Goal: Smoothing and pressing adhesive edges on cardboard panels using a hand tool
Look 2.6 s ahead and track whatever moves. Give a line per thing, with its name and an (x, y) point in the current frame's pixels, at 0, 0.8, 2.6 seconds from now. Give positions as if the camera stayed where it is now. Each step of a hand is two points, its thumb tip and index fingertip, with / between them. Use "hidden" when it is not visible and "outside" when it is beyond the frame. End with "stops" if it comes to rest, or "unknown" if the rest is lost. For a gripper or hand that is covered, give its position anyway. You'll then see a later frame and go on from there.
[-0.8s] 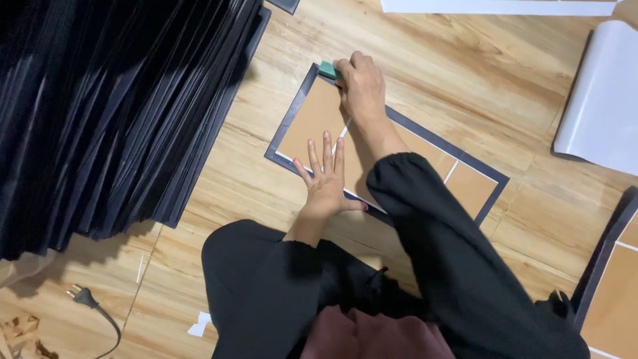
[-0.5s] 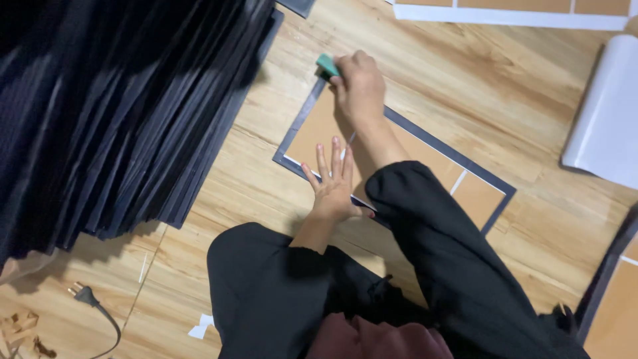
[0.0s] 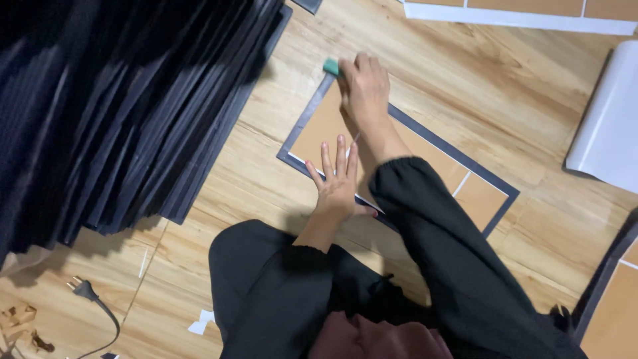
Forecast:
green hand tool: (332, 67) (494, 220) (625, 209)
white-edged cardboard panel: (523, 12) (523, 12) (460, 118)
left hand: (377, 215)/(352, 144) (324, 121)/(298, 105) (305, 75)/(340, 15)
right hand: (340, 76)/(344, 68) (481, 215)/(485, 223) (581, 202)/(600, 212)

